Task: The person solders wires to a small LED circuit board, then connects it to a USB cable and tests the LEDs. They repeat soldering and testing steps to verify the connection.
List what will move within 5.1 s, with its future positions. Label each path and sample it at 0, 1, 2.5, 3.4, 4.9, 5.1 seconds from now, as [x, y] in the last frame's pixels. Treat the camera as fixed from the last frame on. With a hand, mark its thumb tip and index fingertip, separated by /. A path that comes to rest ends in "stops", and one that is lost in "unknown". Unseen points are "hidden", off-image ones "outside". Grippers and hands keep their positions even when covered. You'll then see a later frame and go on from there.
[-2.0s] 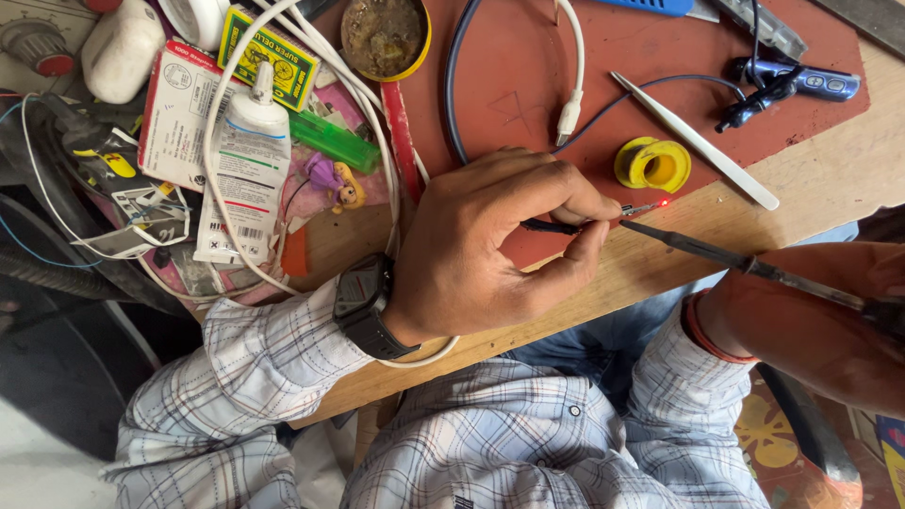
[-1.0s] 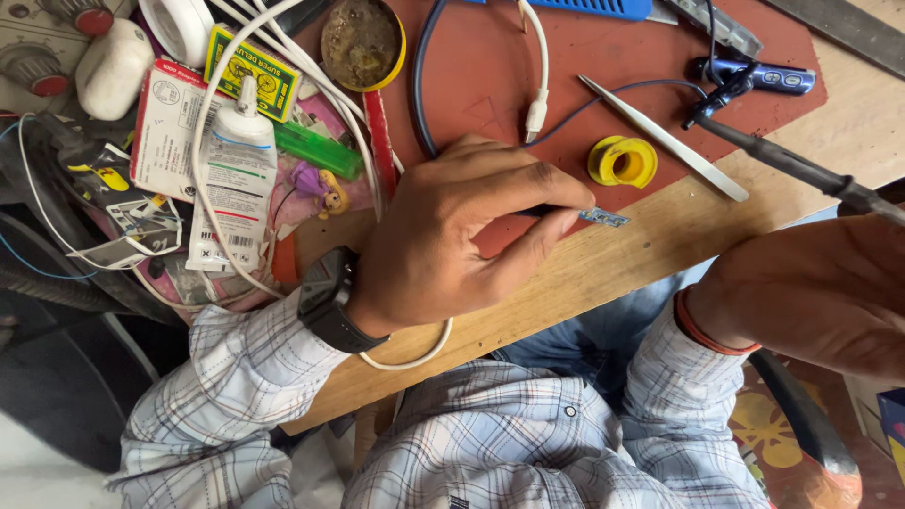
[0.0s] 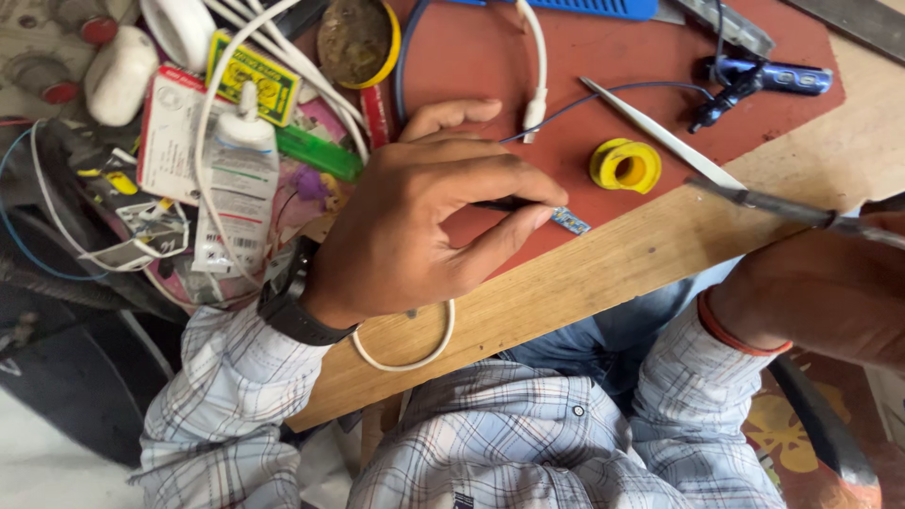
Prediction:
soldering iron with orange handle: [855, 228] [840, 222] hidden [803, 285] [816, 316] [816, 315]
small blue LED circuit board on a cable: [568, 221] [656, 240] stops
yellow solder wire spool: [625, 167] [625, 167] [590, 178] [615, 253] stops
left hand: [544, 213]/[548, 202] [625, 218]/[646, 137] [597, 209]/[601, 169] [603, 297]/[611, 267] [596, 282]/[573, 278] [592, 274]/[568, 280]
right hand: outside outside/[895, 243] outside [630, 266]/[737, 334] [627, 278]/[733, 355] [624, 278]/[730, 355]

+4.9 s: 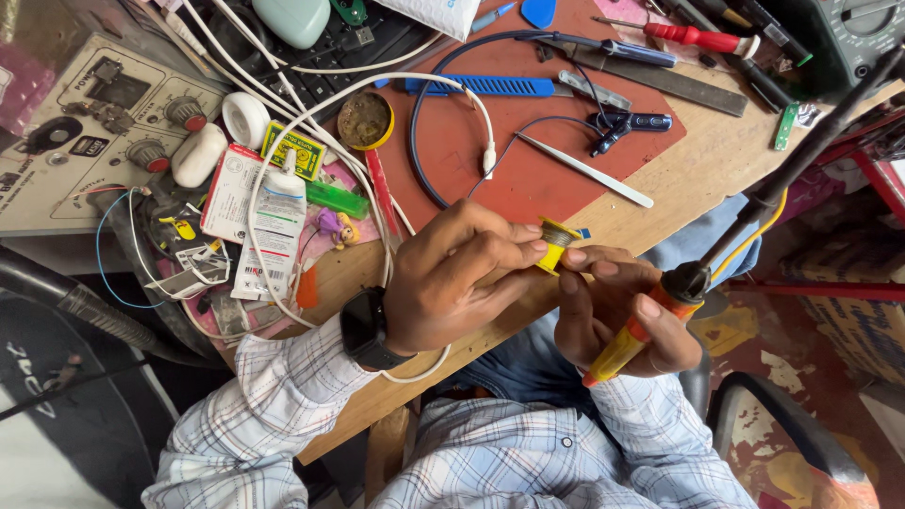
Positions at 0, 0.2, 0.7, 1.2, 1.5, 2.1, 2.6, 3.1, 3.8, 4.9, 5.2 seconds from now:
soldering iron with orange handle: [699, 271] [699, 271] [694, 271] [688, 262] [697, 259] [681, 235] [722, 239] [742, 203] [738, 235] stops
yellow solder wire spool: [554, 245] [554, 248] [557, 246] [560, 246] [559, 241] [551, 254] [556, 256] [513, 188] [512, 190] [516, 188] [519, 189]
left hand: [545, 269]/[523, 259] [541, 264]/[521, 262] [533, 284]/[544, 262] [533, 275]/[551, 250] [537, 270]/[559, 231] [534, 268]/[572, 220] [554, 273]/[572, 230] [505, 207]/[516, 155] [507, 207]/[510, 165] [516, 209]/[516, 164] [517, 211]/[519, 162]
right hand: [574, 277]/[645, 302] [572, 277]/[644, 303] [571, 277]/[641, 302] [574, 275]/[639, 292] [571, 276]/[641, 286] [581, 256]/[629, 258] [605, 258]/[665, 273] [747, 297]/[806, 211] [737, 234]/[813, 260] [778, 276]/[836, 245] [757, 266]/[820, 253]

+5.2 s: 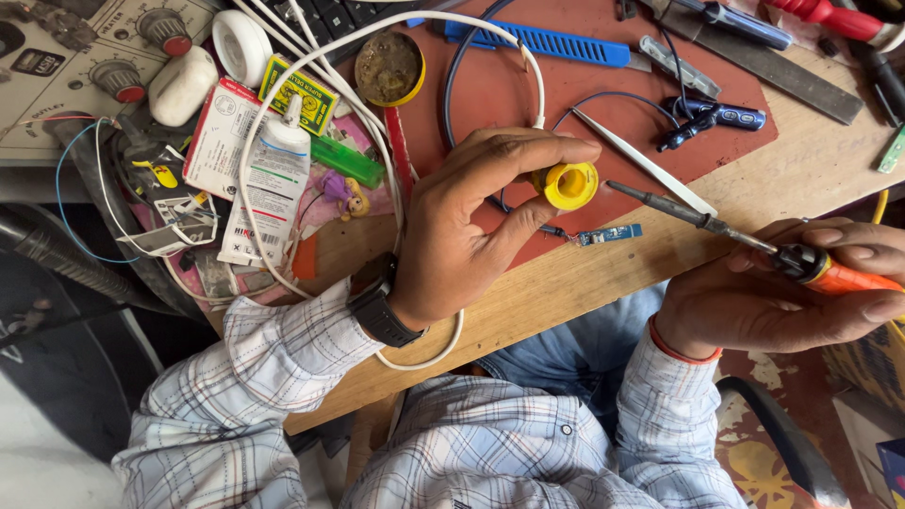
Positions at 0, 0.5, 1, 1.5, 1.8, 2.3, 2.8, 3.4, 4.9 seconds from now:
soldering iron with orange handle: [792, 259] [787, 259] [784, 259] [806, 250] [830, 245] [843, 248] [812, 275] [819, 275] [738, 299]
small blue LED circuit board on a cable: [609, 235] [609, 235] [609, 235] [609, 235] [609, 235] [601, 221] [591, 205] [604, 198] [599, 176]
yellow solder wire spool: [567, 184] [566, 184] [566, 185] [507, 108] [502, 120] stops
left hand: [559, 207]/[575, 153] [559, 207]/[576, 156] [561, 205]/[573, 153] [517, 130]/[513, 72] [508, 173]/[502, 107] [572, 235]/[607, 210] [560, 197]/[584, 175] [569, 226]/[587, 195] [561, 204]/[566, 162]
right hand: [808, 295]/[892, 297] [780, 246]/[884, 307] [797, 272]/[884, 302] [780, 239]/[893, 305] [809, 252]/outside [883, 299]/[867, 258] [862, 327]/[812, 273] [861, 328]/[819, 265] [791, 331]/[756, 292]

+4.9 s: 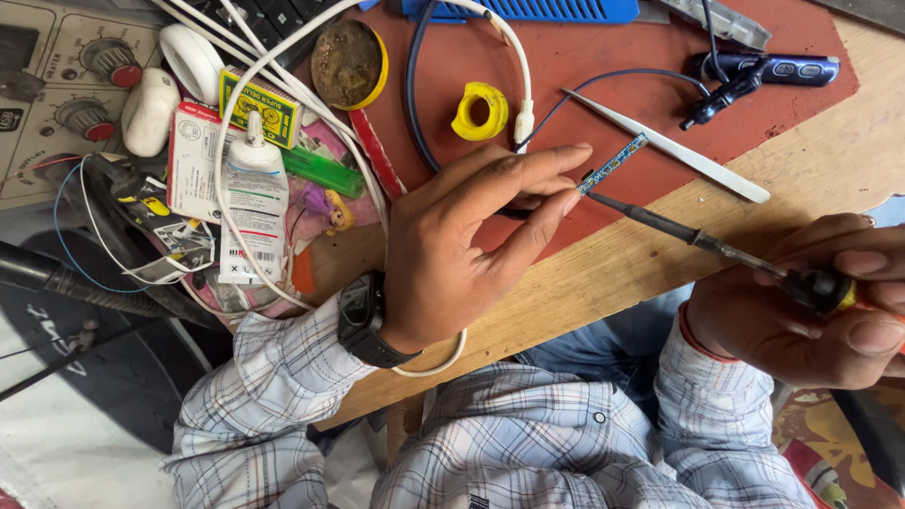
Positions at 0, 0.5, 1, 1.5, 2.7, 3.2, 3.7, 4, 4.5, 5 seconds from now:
soldering iron with orange handle: [809, 286] [803, 284] [803, 283] [804, 282] [807, 283] [813, 285] [851, 252] [776, 207] [746, 198] [742, 196]
small blue LED circuit board on a cable: [614, 163] [614, 163] [613, 163] [616, 162] [618, 163] [619, 184] [620, 205] [613, 219] stops
right hand: [879, 329]/[834, 276] [879, 316]/[829, 286] [876, 314]/[824, 290] [881, 320]/[824, 288] [882, 320]/[836, 281] [880, 334]/[845, 270] outside/[879, 249] [845, 253]/[845, 204] [797, 233]/[800, 190] [801, 233]/[791, 189]

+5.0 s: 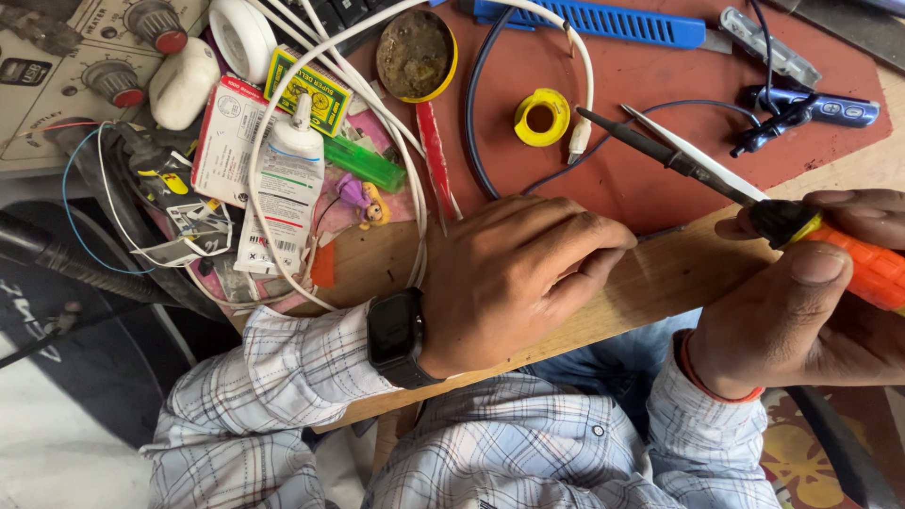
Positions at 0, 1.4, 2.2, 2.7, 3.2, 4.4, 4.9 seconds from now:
soldering iron with orange handle: [778, 222] [831, 324] [822, 322] [825, 322] [831, 324] hidden hidden
small blue LED circuit board on a cable: [656, 235] [651, 185] [654, 187] [654, 187] hidden [656, 192] [651, 191]
left hand: [616, 250]/[617, 236] [599, 222]/[578, 207] stops
right hand: [840, 261]/[822, 219] [891, 372]/[861, 304] [880, 373]/[864, 317] [885, 374]/[865, 319] [896, 373]/[855, 309] unknown

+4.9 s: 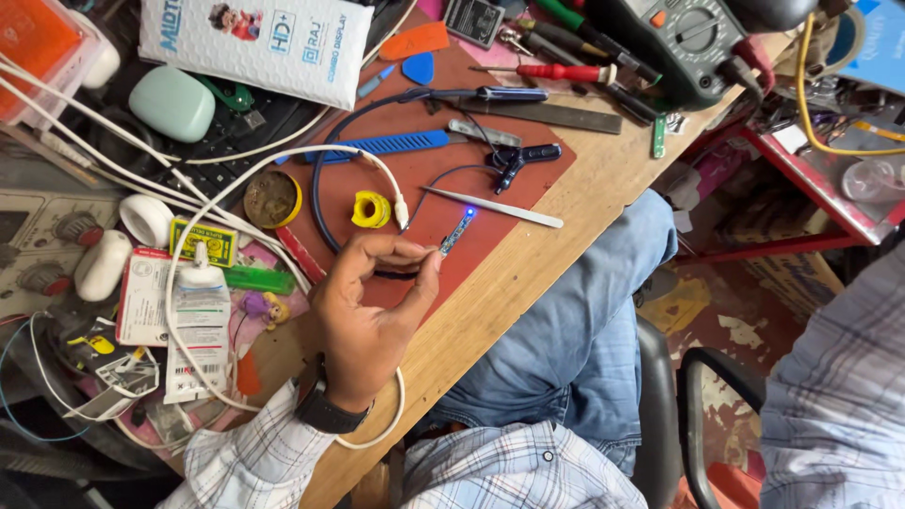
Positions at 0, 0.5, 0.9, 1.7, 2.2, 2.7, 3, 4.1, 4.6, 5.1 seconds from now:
small blue LED circuit board on a cable: [457, 230] [473, 232] [478, 248] [482, 255] [481, 256] [485, 262] [491, 271] [489, 270] [493, 264] [483, 261]
left hand: [434, 261]/[416, 250] [445, 256]/[428, 247] [445, 262]/[433, 252] [464, 280]/[438, 255] [460, 276]/[431, 241] [461, 280]/[437, 250] [465, 285]/[443, 251] [473, 289]/[444, 250] [464, 281]/[454, 258] [460, 278]/[463, 257]

